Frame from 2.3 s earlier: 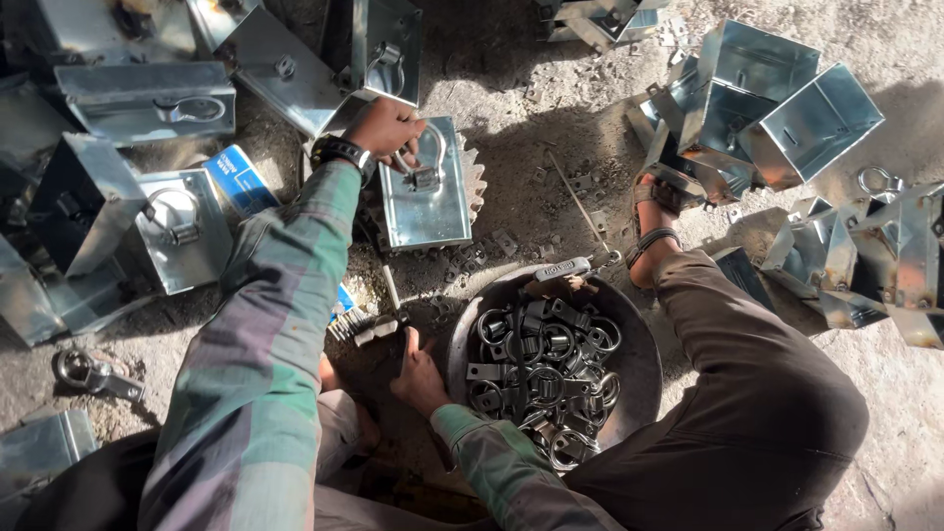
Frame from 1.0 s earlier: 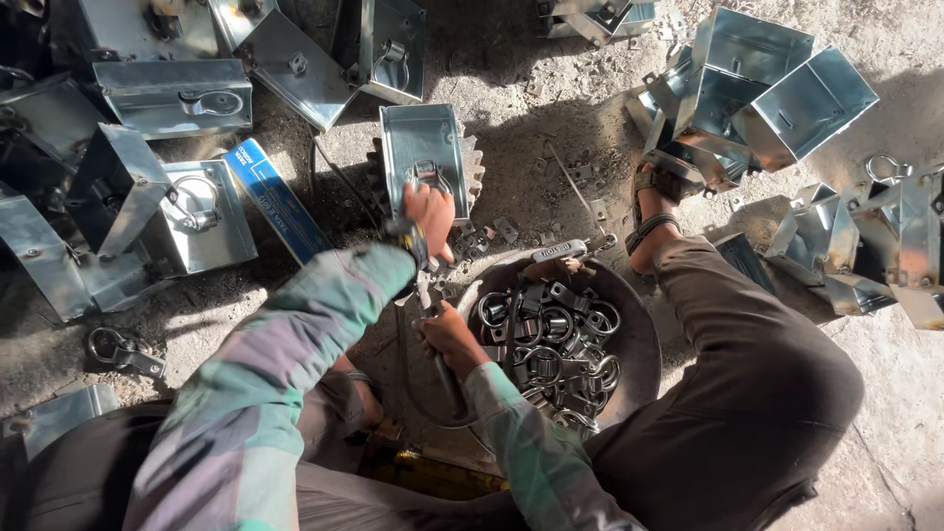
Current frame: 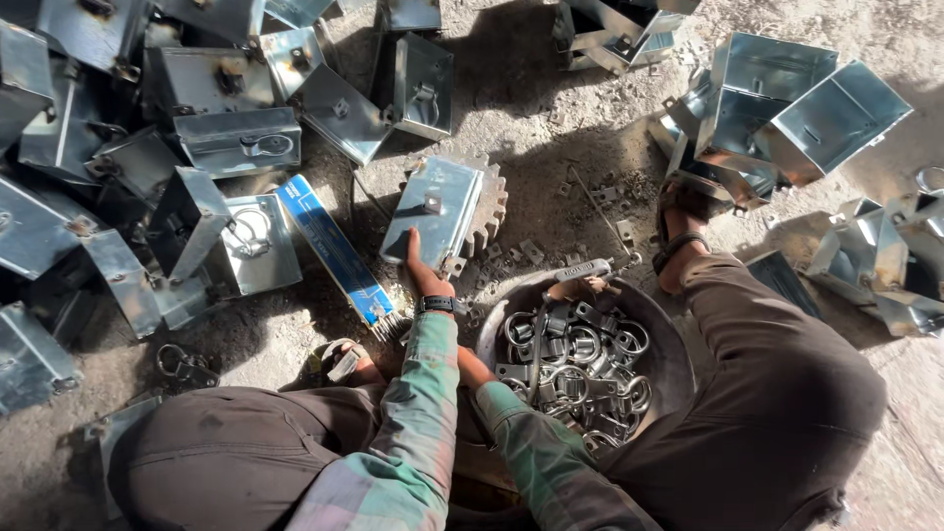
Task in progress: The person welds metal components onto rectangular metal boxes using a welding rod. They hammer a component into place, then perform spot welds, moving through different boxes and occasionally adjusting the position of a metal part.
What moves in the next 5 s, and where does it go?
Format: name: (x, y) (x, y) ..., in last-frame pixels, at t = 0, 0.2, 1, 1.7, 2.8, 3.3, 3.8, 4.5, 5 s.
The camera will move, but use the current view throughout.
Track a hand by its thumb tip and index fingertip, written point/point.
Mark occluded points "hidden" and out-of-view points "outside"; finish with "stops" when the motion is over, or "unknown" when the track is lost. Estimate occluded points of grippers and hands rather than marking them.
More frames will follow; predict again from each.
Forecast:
galvanized rectangular metal box: (434, 211) (433, 209) (435, 197) (440, 177) stops
metal ring latch: (432, 204) (431, 202) (437, 186) (444, 163) stops
welding electrode holder with rod: (575, 279) (575, 279) (586, 274) (626, 273) (573, 296) (574, 299) (566, 295) stops
left hand: (414, 233)/(412, 238) (420, 223)/(390, 243) (438, 176)/(433, 171) (436, 154)/(442, 152) (427, 165)/(427, 160) (431, 159)/(431, 158) stops
right hand: (427, 362)/(434, 347) (430, 365)/(436, 352) (593, 251)/(598, 276) (603, 259)/(623, 274) (512, 322)/(569, 303) (518, 319)/(567, 306) (510, 318)/(556, 303) stops

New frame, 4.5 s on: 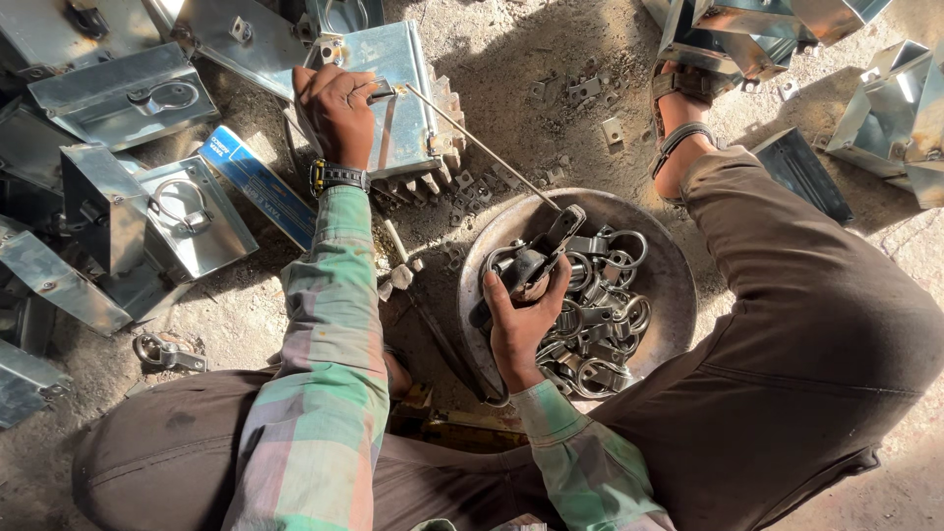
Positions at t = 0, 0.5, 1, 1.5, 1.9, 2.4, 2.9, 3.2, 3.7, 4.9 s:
welding electrode holder with rod: (540, 252) (535, 252) (531, 248) (531, 248) (534, 248) (543, 252) (559, 249) (564, 247) (608, 252) (589, 207)
left hand: (368, 82)/(364, 86) (374, 83)/(366, 85) (370, 84)/(365, 88) (368, 81)/(366, 86) (372, 83)/(369, 84) (370, 83)/(364, 85) (371, 81)/(363, 86) (367, 80)/(363, 83) (454, 155)/(357, 149) (347, 123)/(302, 82)
right hand: (491, 275)/(542, 245) (485, 275)/(538, 244) (482, 274)/(538, 240) (481, 276)/(535, 240) (483, 276)/(537, 240) (493, 274)/(548, 244) (509, 262)/(560, 242) (515, 260)/(564, 239) (573, 248)/(608, 237) (533, 252)/(606, 182)

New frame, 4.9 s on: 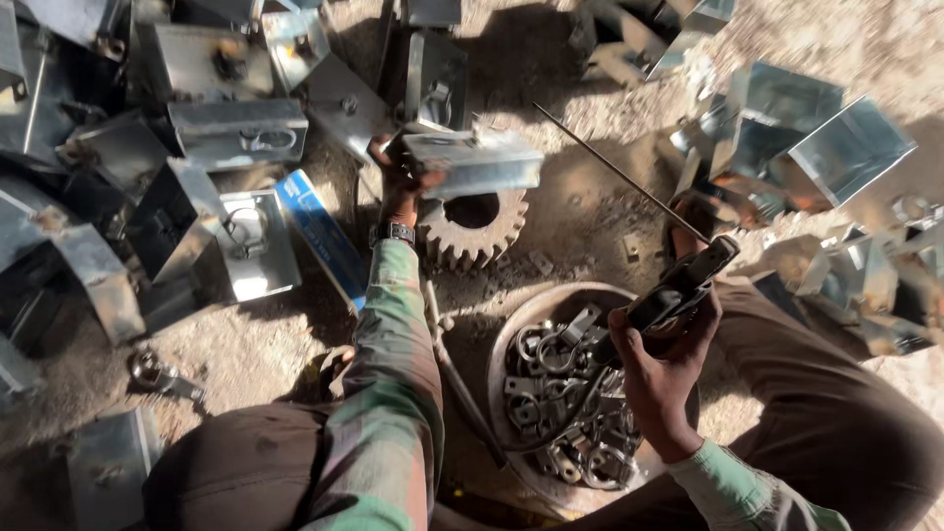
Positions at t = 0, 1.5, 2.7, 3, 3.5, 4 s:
galvanized rectangular metal box: (469, 162) (450, 175) (448, 175) (459, 164) (509, 147) (512, 145)
metal ring latch: hidden hidden (447, 169) (464, 161) hidden hidden
welding electrode holder with rod: (676, 291) (596, 281) (633, 273) (636, 274) (642, 283) (629, 271)
left hand: (433, 178)/(398, 135) (407, 225)/(395, 141) (405, 223)/(389, 142) (416, 201)/(404, 121) (497, 185)/(475, 92) (494, 181)/(478, 89)
right hand: (621, 318)/(690, 274) (550, 309)/(601, 271) (583, 302)/(643, 261) (586, 308)/(671, 258) (590, 317)/(676, 267) (580, 306)/(654, 254)

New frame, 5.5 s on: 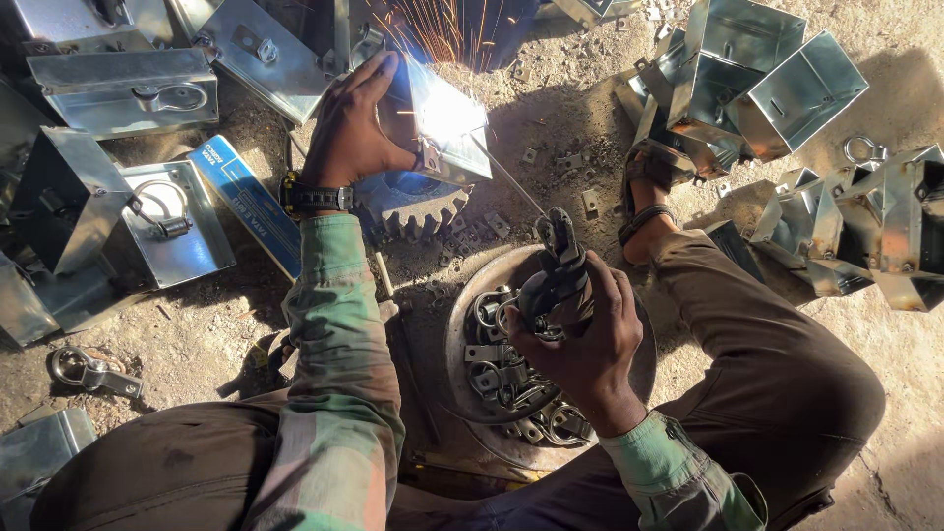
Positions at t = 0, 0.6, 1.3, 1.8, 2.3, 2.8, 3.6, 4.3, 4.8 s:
galvanized rectangular metal box: (435, 118) (441, 117) (435, 117) (433, 119) (431, 113) (414, 92) (406, 63) outside hidden
welding electrode holder with rod: (561, 268) (566, 265) (563, 267) (563, 265) (614, 280) (789, 291) (829, 320) (638, 172) (559, 200)
left hand: (419, 164)/(389, 53) (413, 159)/(390, 47) (415, 160)/(382, 50) (413, 162)/(381, 50) (400, 156)/(377, 46) (411, 119)/(386, 6) (428, 114)/outside outside (64, 68)/(19, 36)
right hand: (513, 310)/(588, 251) (511, 306)/(595, 247) (513, 308)/(591, 249) (512, 304)/(588, 243) (537, 298)/(638, 255) (653, 270)/(796, 271) (737, 265)/(865, 244) (607, 147)/(648, 122) (567, 173)/(568, 179)

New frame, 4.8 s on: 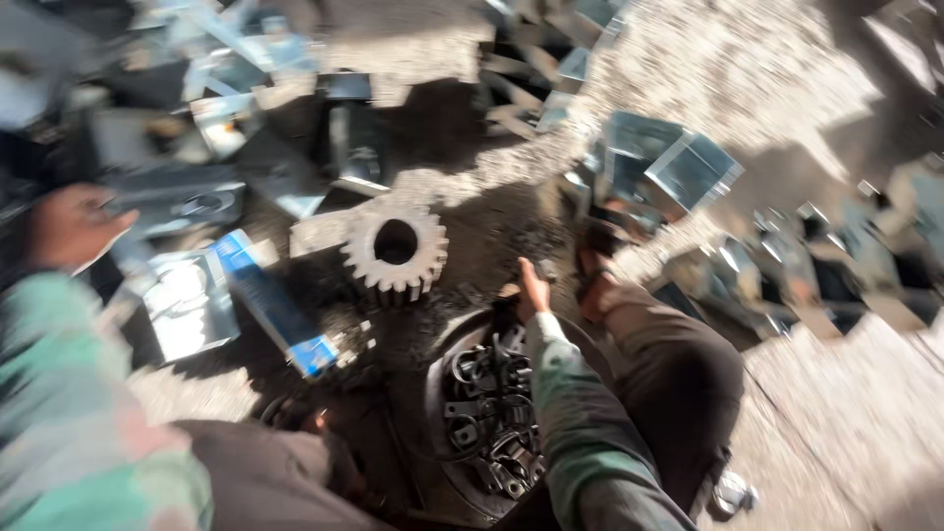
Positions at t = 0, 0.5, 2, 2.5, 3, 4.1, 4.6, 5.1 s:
small hammer: (398, 424) (398, 424) (398, 424) (398, 424) (398, 424) (398, 424) (374, 408) (365, 403)
welding electrode holder with rod: (524, 283) (490, 272) stops
galvanized rectangular metal box: (690, 174) (687, 160) (369, 232) stops
metal ring latch: hidden hidden hidden hidden (443, 285) (382, 232) (374, 224) (388, 220)
left hand: (137, 212)/(109, 194) (128, 244)/(101, 234) (188, 219)/(169, 204) unknown
right hand: (527, 262)/(530, 268) (660, 173)/(668, 165) (430, 255)/(430, 257) (445, 352)/(449, 353) (470, 266)/(462, 279) (368, 437)/(382, 419) (378, 432)/(384, 427) (370, 432)/(373, 426)

